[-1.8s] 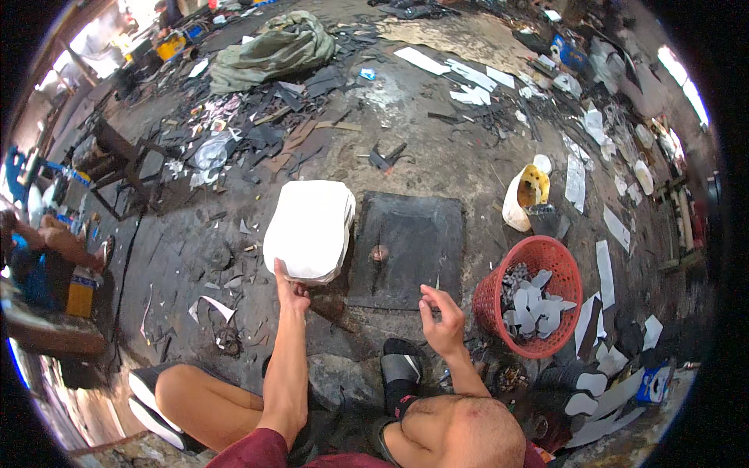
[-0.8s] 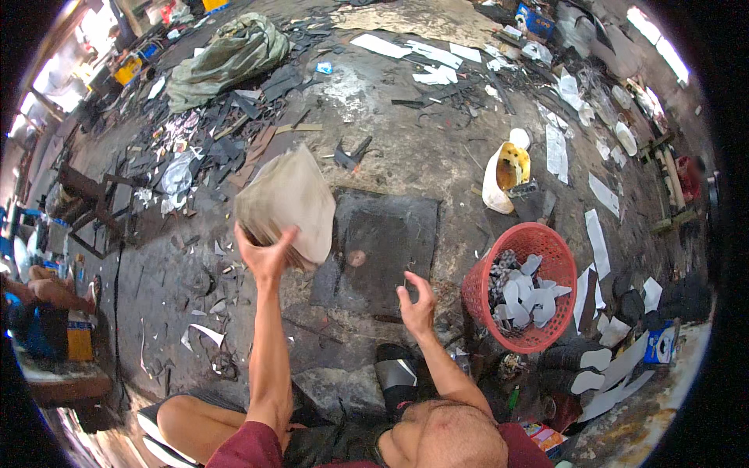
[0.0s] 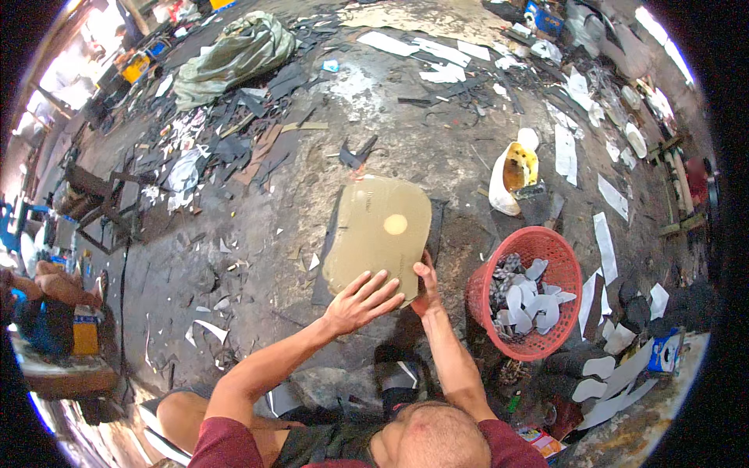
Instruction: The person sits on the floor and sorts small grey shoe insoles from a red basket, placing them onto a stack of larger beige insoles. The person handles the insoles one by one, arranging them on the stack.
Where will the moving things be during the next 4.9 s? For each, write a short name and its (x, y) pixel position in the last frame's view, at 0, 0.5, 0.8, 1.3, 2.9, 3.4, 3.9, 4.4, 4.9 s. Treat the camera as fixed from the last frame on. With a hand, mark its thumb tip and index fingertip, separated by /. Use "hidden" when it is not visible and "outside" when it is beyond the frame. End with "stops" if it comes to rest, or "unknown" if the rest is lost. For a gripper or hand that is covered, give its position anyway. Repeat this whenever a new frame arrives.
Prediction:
stack of beige insole sheets: (378, 238) (386, 250) stops
left hand: (379, 307)/(402, 294) (332, 275)/(311, 269) (328, 286)/(314, 277) (389, 315)/(382, 293) (300, 283)/(300, 262) (314, 289)/(315, 278) (245, 288)/(228, 278) (243, 332)/(230, 322) (296, 332)/(292, 321)
right hand: (417, 266)/(412, 245) (408, 267)/(424, 255) (400, 266)/(422, 248) (361, 248)/(370, 209) (362, 369)/(359, 361) (365, 353)/(356, 341) (430, 380)/(426, 370) (468, 403)/(467, 378) (481, 402)/(486, 372)

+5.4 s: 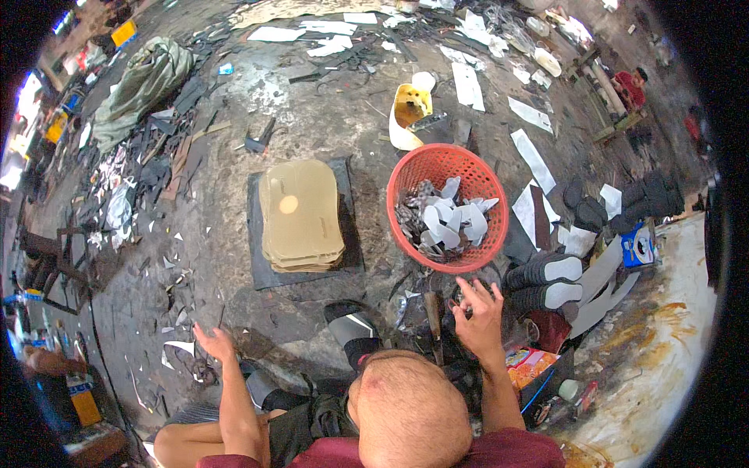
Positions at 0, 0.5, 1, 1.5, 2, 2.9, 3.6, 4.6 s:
red plastic basket: (447, 208) (447, 208) (447, 208) (447, 208) (447, 208) (447, 208) (447, 208) (485, 194)
bunch of small grey insole pieces: (453, 218) (453, 218) (453, 218) (479, 182) (244, 306) stops
left hand: (212, 330)/(193, 322) (224, 321)/(208, 311) (235, 315)/(221, 304) (236, 299)/(223, 289) (222, 305)/(241, 294) (228, 260)/(222, 253) (257, 250)/(246, 246) (239, 291)/(236, 278)
right hand: (457, 313)/(456, 287) (469, 256)/(463, 218) (452, 241)/(426, 220) (498, 200)/(481, 159) (272, 325)/(243, 294) (284, 302)/(275, 297) (364, 258)/(369, 246) (471, 236)/(476, 221)

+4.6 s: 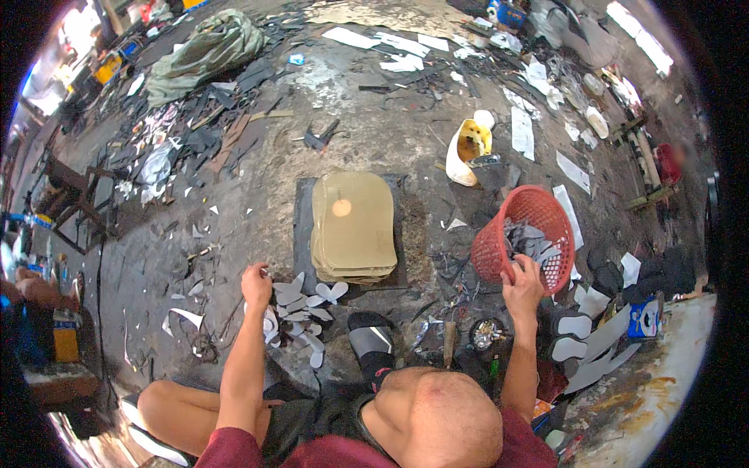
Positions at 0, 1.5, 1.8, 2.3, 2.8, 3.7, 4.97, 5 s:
beige insole sheet: (353, 222) (356, 142) (337, 219) (338, 219) (337, 219) (344, 235) (350, 216) (350, 216)
left hand: (264, 278)/(264, 265) (348, 266)/(348, 252) (347, 274)/(345, 260) (349, 268)/(348, 257) (327, 268)/(317, 266) (326, 269)/(316, 254) (340, 311)/(331, 310) (339, 311)/(329, 311)
right hand: (504, 277)/(511, 264) (377, 204)/(380, 197) (357, 261)/(357, 250) (360, 257)/(355, 246) (362, 264)/(358, 248) (365, 260)/(376, 225) (348, 293)/(348, 287) (351, 286)/(351, 283)

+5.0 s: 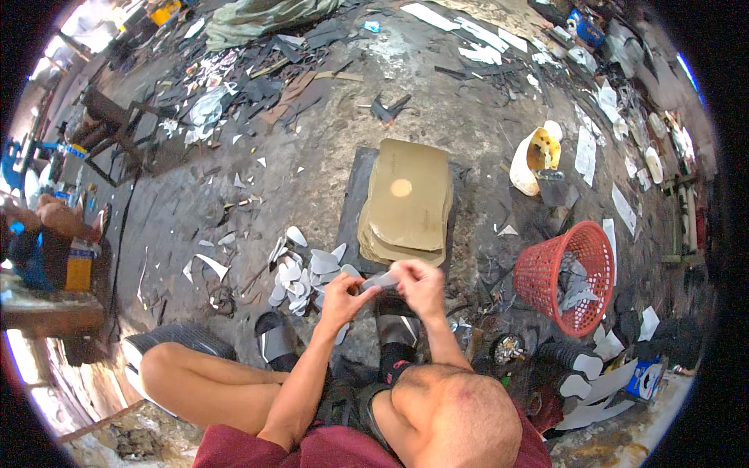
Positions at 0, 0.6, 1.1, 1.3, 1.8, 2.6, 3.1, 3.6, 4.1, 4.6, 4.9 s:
beige insole sheet: (410, 194) (410, 194) (409, 189) (428, 164) (397, 186) (396, 189) (404, 190) (408, 212) (375, 184) (329, 154) (328, 157)
small grey insole piece: (379, 281) (372, 270) (397, 247) (406, 228) hidden hidden hidden hidden hidden hidden hidden
left hand: (374, 288)/(363, 286) (365, 270)/(365, 264) (392, 262)/(390, 254) (404, 245)/(406, 235) (395, 252)/(400, 237) (403, 264)/(399, 249) (382, 227)/(367, 211) (374, 240)/(372, 229) (349, 215)/(338, 198) (324, 180)/(312, 176) (318, 192)/(308, 190)
right hand: (394, 266)/(394, 262) (385, 291)/(386, 273) (429, 231)/(429, 215) (458, 201)/(459, 192) (418, 234)/(419, 227) (410, 241)/(412, 233) (409, 238)/(411, 217) (422, 242)/(418, 222) (408, 231)/(420, 197) (411, 250)/(414, 236) (408, 251)/(411, 237)

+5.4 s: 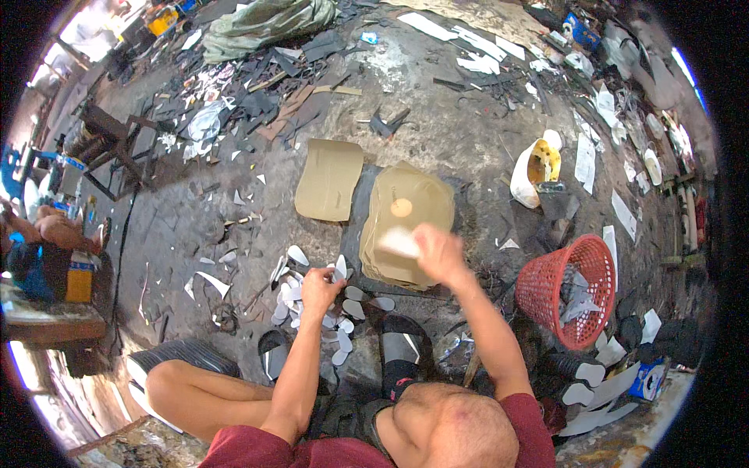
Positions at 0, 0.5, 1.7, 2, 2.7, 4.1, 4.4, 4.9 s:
beige insole sheet: (408, 222) (420, 222) (417, 229) (452, 203) (405, 208) (403, 237) (407, 237) (403, 253)
small grey insole piece: (339, 269) (344, 276) (391, 305) (411, 257) (408, 252) hidden hidden hidden
left hand: (344, 284)/(332, 273) (349, 294)/(333, 272) (378, 307)/(376, 291) (406, 269)/(403, 261) (396, 277)/(405, 257) (387, 269)/(368, 252) (378, 273)/(369, 256) (321, 248)/(310, 230)
right hand: (421, 227)/(423, 230) (401, 275)/(409, 274) (400, 299)/(408, 277) (472, 248)/(476, 238) (431, 250)/(433, 248) (425, 256)/(424, 244) (423, 270)/(422, 244) (436, 260)/(446, 244)

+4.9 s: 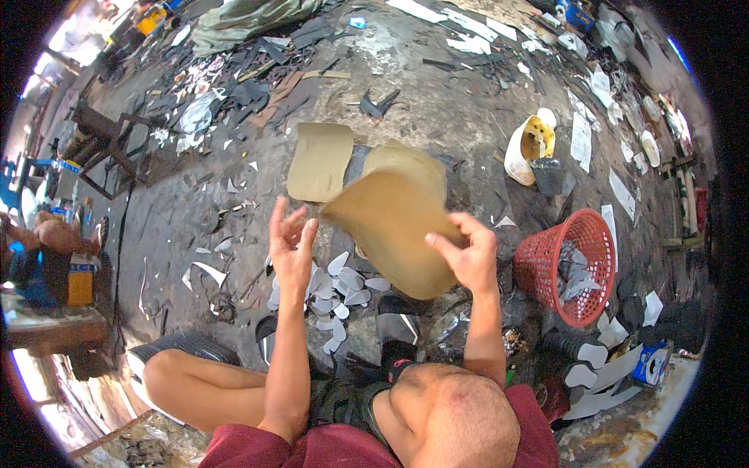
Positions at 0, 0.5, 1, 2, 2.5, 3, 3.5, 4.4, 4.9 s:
beige insole sheet: (396, 230) (398, 198) (402, 164) (395, 183) (394, 192) (400, 188) (408, 209) (318, 158) (318, 161)
small grey insole piece: hidden (340, 252) (401, 229) (400, 234) hidden hidden hidden hidden hidden
left hand: (311, 228)/(301, 211) (343, 263)/(333, 257) (400, 245)/(399, 235) (399, 248)/(399, 236) (403, 261)/(397, 249) (379, 230)/(366, 214) (375, 249)/(367, 234) (315, 180)/(307, 179) (334, 251)/(327, 243)
right hand: (428, 236)/(438, 220) (418, 255)/(419, 238) (436, 220)/(435, 212) (421, 233)/(425, 232) (408, 243)/(410, 238) (394, 262)/(403, 235) (426, 245)/(425, 217) (420, 248)/(429, 230) (404, 244)/(407, 240)

